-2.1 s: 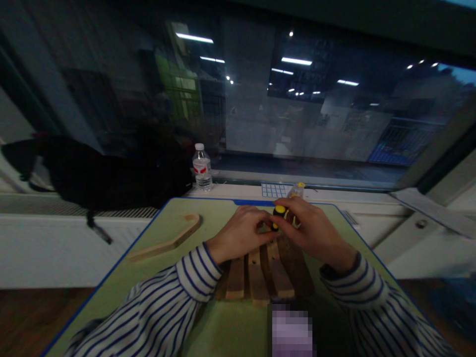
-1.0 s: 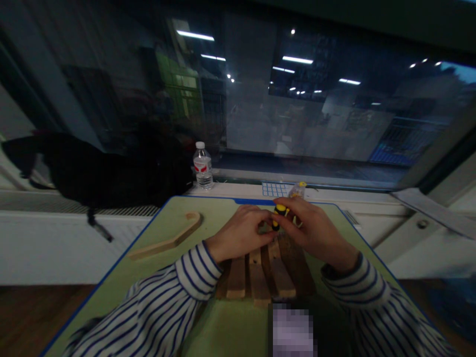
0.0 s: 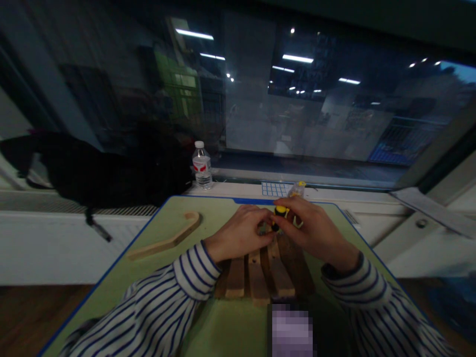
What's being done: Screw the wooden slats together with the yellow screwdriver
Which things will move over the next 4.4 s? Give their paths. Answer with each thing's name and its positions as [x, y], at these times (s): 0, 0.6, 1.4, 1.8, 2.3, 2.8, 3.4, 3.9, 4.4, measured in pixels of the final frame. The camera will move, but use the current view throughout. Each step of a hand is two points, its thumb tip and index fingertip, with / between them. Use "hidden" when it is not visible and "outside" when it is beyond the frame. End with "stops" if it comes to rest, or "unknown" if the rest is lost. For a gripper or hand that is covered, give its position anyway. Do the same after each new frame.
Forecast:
left hand: [273, 234]/[274, 225] [275, 234]/[273, 225] [273, 233]/[275, 226] [271, 232]/[274, 226] [261, 224]/[270, 217] [262, 219]/[269, 220] [262, 232]/[272, 218] stops

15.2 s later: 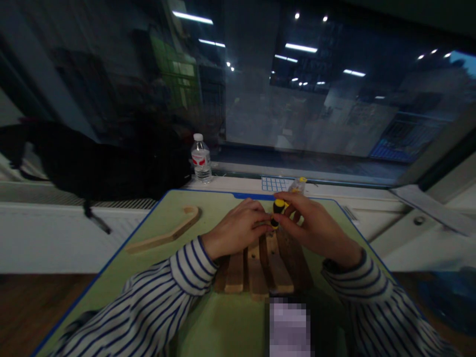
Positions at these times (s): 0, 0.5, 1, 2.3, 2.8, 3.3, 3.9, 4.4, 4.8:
left hand: [272, 228]/[272, 228] [270, 229]/[273, 228] [274, 231]/[276, 225] [274, 230]/[277, 225] [272, 230]/[278, 225] [273, 232]/[278, 225] [273, 231]/[280, 224] [274, 232]/[280, 223] [273, 269]/[276, 259]
right hand: [278, 220]/[273, 197] [280, 213]/[265, 206] [284, 213]/[271, 205] [281, 212]/[271, 202] [278, 214]/[272, 203] stops

